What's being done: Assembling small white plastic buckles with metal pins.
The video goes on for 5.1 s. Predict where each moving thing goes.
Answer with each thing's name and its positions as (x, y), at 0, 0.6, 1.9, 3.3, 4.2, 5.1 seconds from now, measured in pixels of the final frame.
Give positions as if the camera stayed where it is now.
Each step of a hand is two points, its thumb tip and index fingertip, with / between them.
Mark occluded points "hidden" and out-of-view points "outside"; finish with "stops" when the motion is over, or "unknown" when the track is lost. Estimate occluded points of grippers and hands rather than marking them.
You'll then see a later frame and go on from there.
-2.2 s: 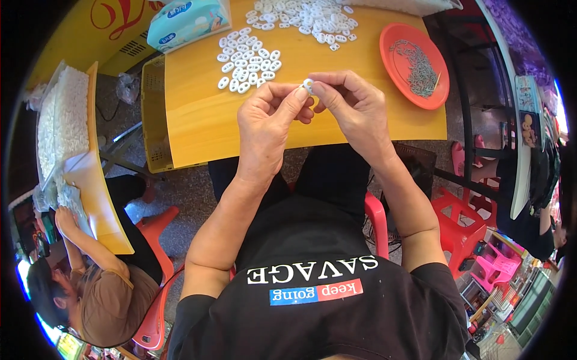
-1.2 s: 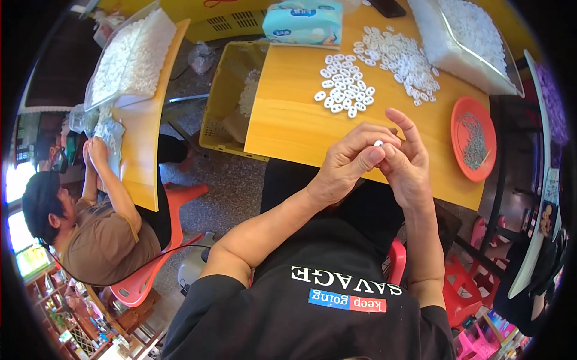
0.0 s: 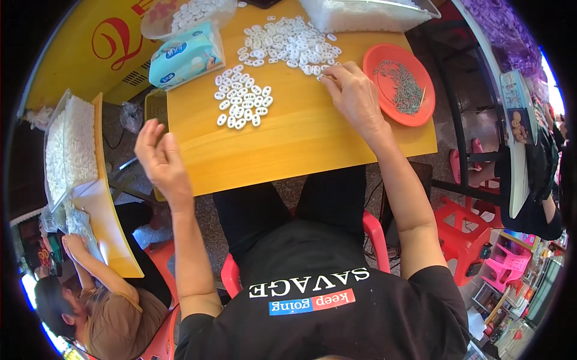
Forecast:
small white plastic buckle insert: (321, 77) (315, 84) (309, 124) stops
thin metal pin: hidden hidden hidden hidden (400, 70) (320, 122)
left hand: (171, 134)/(155, 120) (276, 130)/(277, 114) (304, 127)/(301, 125) (311, 127)/(311, 121) (305, 127)/(306, 122) (308, 128)/(312, 126)
right hand: (327, 78)/(330, 74) (320, 87)/(324, 86) (318, 125)/(310, 129) (395, 80)/(394, 76) (404, 73)/(401, 67) (333, 115)/(322, 114)

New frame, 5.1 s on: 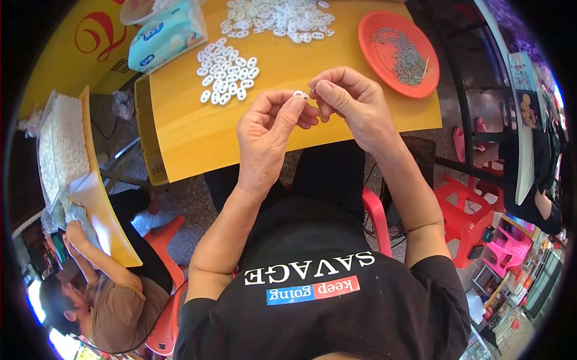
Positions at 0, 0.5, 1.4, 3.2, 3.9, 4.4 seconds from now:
small white plastic buckle insert: (299, 94) (297, 99) (296, 101) (284, 94) stops
thin metal pin: (310, 92) (305, 98) (302, 99) (290, 92) stops
white oval plastic buckle shell: (317, 36) (317, 36) (317, 36) (317, 36) (318, 61) (304, 84)
left hand: (296, 99)/(301, 97) (294, 105)/(297, 102) (298, 108)/(299, 107) (283, 97)/(284, 101) stops
right hand: (325, 83)/(313, 84) (315, 89)/(305, 94) (308, 96)/(308, 96) (302, 84)/(302, 85) (321, 61)/(326, 59) (308, 84)/(304, 79)

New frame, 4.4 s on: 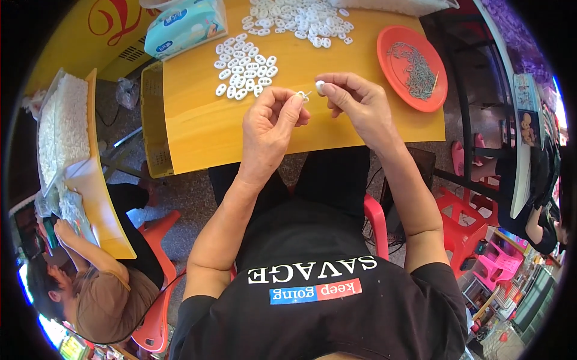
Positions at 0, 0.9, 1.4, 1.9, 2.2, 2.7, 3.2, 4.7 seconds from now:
small white plastic buckle insert: (302, 95) (303, 93) (301, 94) (298, 94) (301, 95) (296, 94) (283, 92) hidden
white oval plastic buckle shell: (321, 87) (316, 88) (311, 88) (307, 87) (309, 89) (299, 90) (285, 89) (278, 111)
left hand: (298, 98)/(299, 101) (300, 95)/(302, 99) (300, 96)/(301, 100) (296, 95)/(297, 100) (298, 96)/(299, 102) (295, 96)/(297, 100) (278, 94)/(282, 99) (275, 120)/(294, 105)
right hand: (326, 88)/(321, 82) (327, 84)/(318, 77) (321, 88)/(315, 80) (315, 89)/(312, 79) (316, 90)/(313, 81) (308, 92)/(304, 86) (294, 93)/(292, 85) (289, 111)/(283, 77)

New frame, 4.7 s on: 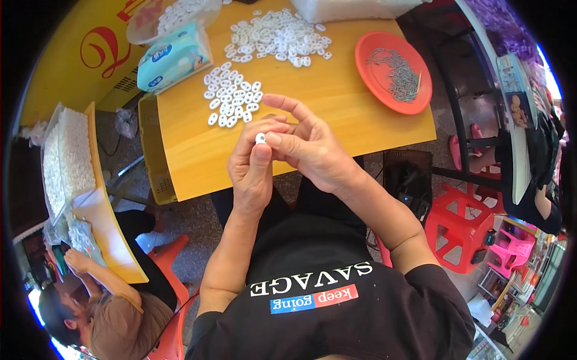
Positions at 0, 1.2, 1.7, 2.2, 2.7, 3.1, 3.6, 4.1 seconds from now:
small white plastic buckle insert: hidden hidden (316, 69) (309, 86) (300, 102) (296, 112) (299, 117) (302, 121)
left hand: (263, 145)/(280, 128) (171, 140)/(158, 126) (279, 129)/(278, 114) (289, 112)/(293, 102) (297, 108)/(298, 102) (291, 113)/(291, 113) (296, 122)/(295, 113) (299, 122)/(298, 116)
right hand: (274, 135)/(268, 101) (311, 71)/(315, 65) (321, 69)/(318, 67) (320, 81)/(311, 79) (310, 105)/(303, 96) (304, 119)/(300, 96) (307, 125)/(301, 103) (402, 77)/(404, 73)

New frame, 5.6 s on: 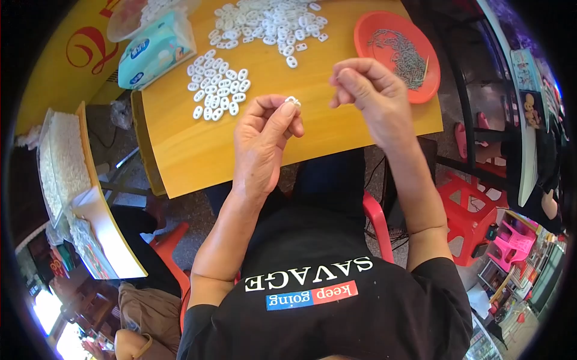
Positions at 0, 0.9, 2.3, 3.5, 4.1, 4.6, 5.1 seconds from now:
small white plastic buckle insert: (292, 102) hidden (288, 101) (282, 103) (280, 103) (272, 102) (279, 112)
thin metal pin: (335, 77) (300, 109) hidden (289, 105) (285, 102) (282, 100) (288, 114)
right hand: (349, 71)/(336, 67) (305, 99)/(298, 103) (295, 94)/(299, 102) (293, 101)/(298, 101) (292, 100)/(298, 103) (295, 95)/(295, 95) (290, 107)/(300, 107)

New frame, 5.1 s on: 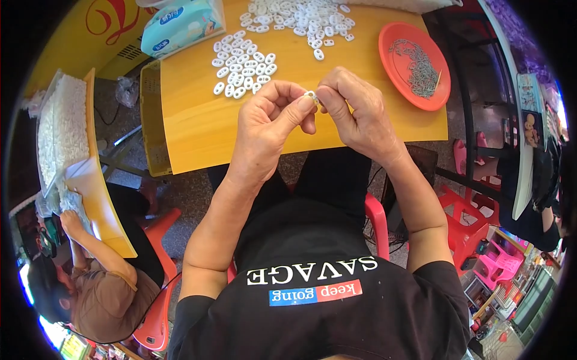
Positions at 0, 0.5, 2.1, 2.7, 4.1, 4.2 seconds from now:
small white plastic buckle insert: (309, 95) (296, 99) (306, 90) stops
thin metal pin: (316, 99) (301, 100) (314, 88) stops
white oval plastic buckle shell: (318, 54) (318, 54) (325, 85) stops
left hand: (309, 98)/(308, 98) (295, 101)/(293, 100) (302, 93)/(300, 90) stops
right hand: (320, 93)/(329, 95) (307, 98)/(312, 98) (339, 86)/(329, 72) (339, 85)/(327, 71) (338, 85)/(334, 76) (338, 83)/(334, 76)

